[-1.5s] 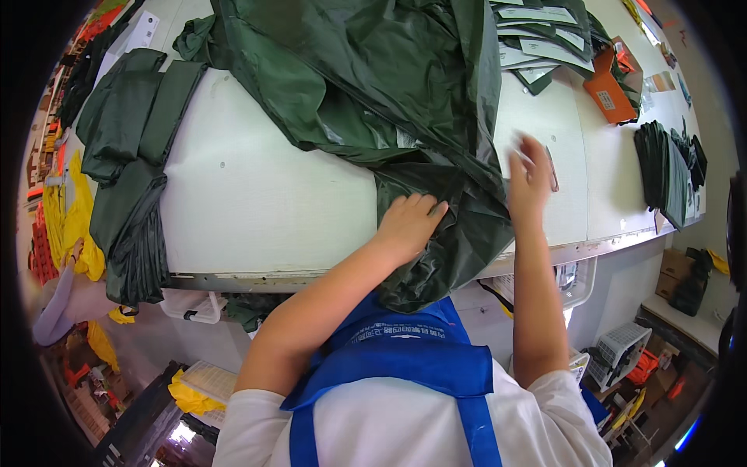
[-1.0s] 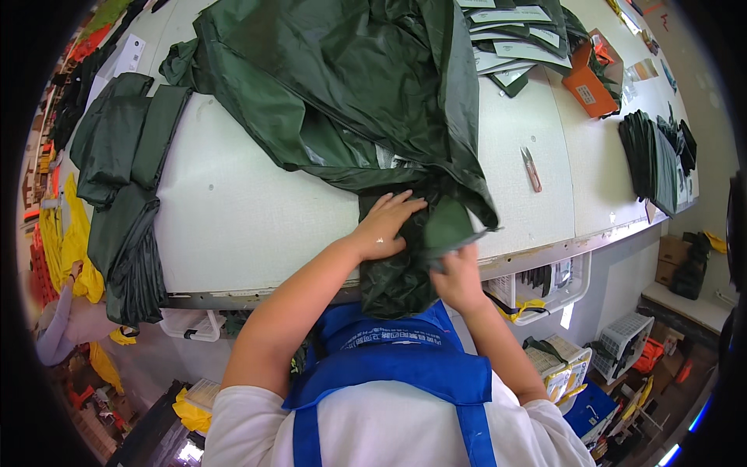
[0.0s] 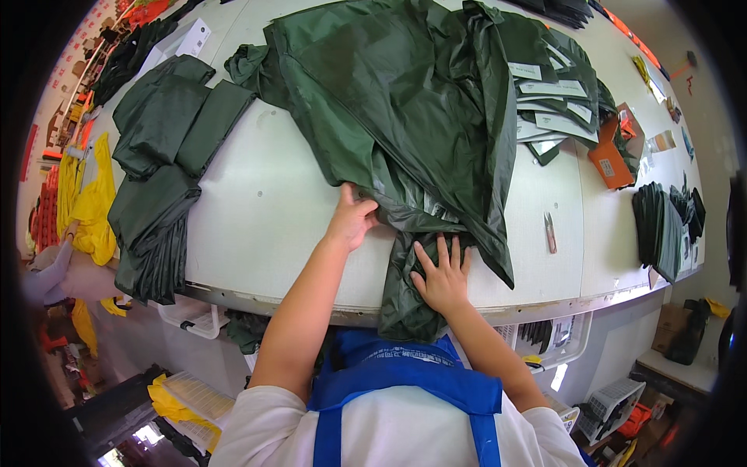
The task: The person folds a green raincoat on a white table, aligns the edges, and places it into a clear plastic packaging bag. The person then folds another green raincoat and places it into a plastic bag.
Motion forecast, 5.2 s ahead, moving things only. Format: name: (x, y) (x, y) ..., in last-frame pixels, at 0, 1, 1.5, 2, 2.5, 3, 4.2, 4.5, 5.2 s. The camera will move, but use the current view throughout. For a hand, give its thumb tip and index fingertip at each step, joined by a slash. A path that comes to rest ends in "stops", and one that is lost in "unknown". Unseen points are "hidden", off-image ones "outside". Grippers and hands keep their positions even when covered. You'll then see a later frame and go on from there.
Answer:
dark green hooded raincoat: (399, 126) (401, 132) (404, 132) (403, 136) (403, 133) (403, 130) (402, 114) (403, 109) (384, 93)
left hand: (376, 203)/(361, 178) (413, 264)/(428, 239) (411, 261)/(424, 241) (419, 294)/(441, 270) (427, 286)/(430, 270) (432, 261)/(426, 252) (430, 231)/(427, 225) (430, 217)/(430, 205) (412, 215)/(417, 203)
right hand: (415, 275)/(419, 246) (485, 259)/(480, 238) (495, 221)/(498, 225) (454, 324)/(439, 307) (447, 267)/(462, 261) (442, 275)/(446, 261) (453, 234)/(462, 216) (460, 227)/(461, 216) (472, 230)/(476, 218)

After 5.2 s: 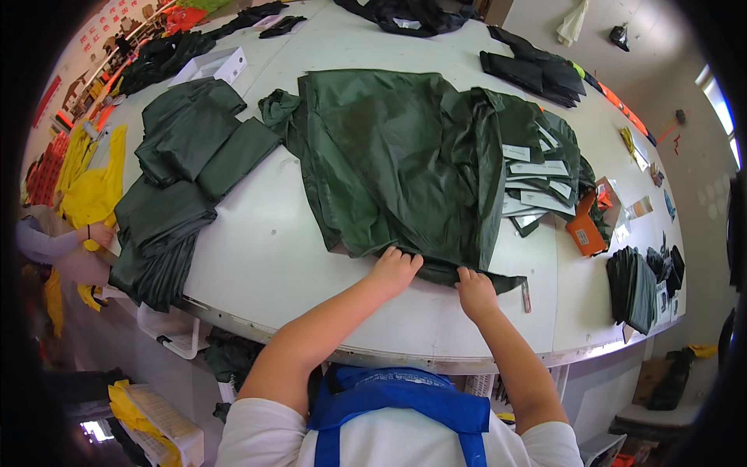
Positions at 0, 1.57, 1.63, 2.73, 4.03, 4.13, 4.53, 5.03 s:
dark green hooded raincoat: (397, 166) (408, 220) (407, 222) (412, 235) (413, 236) (413, 235) stops
red-handled thread snips: (525, 297) (525, 297) (525, 297) (466, 326) (458, 336) (461, 337) (505, 317) (504, 315)
left hand: (406, 274)/(412, 265) (445, 333)/(441, 330) (443, 331)/(440, 330) (436, 335)/(433, 331) (432, 340)/(428, 337) (431, 343)/(426, 339) (435, 341)/(435, 332) (444, 339)/(441, 333)
right hand: (456, 292)/(461, 282) (466, 325)/(468, 310) (467, 326)/(468, 312) (468, 332)/(467, 324) (458, 342)/(461, 331) (462, 342)/(466, 331) (497, 321)/(507, 312) (457, 344)/(459, 337)

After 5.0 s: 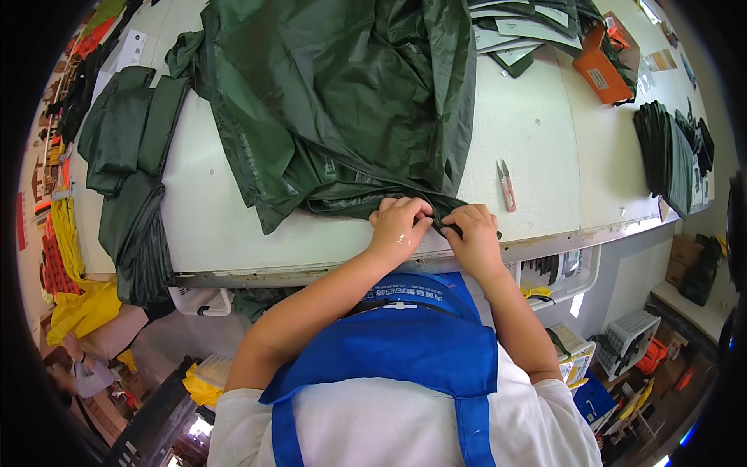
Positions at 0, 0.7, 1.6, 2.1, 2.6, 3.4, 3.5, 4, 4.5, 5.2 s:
dark green hooded raincoat: (344, 103) (335, 95) (365, 83) (313, 90) (318, 97) (308, 156) (314, 154) (324, 144) (256, 166) (256, 160)
left hand: (432, 227)/(426, 219) (351, 205)/(349, 206) (434, 235)/(438, 206) (296, 150)/(286, 116) (272, 129)/(262, 129) (260, 249)/(239, 251) (254, 248)/(234, 248) (259, 249)/(254, 248) (232, 243)/(223, 244) (250, 245)/(237, 248)
right hand: (448, 232)/(448, 221) (474, 219)/(474, 215) (422, 143)/(409, 121) (395, 198)/(356, 101) (364, 103)/(336, 87) (312, 210)/(316, 206) (320, 211)/(328, 205) (330, 208)/(334, 199) (268, 187)/(269, 176) (267, 234)/(271, 223)

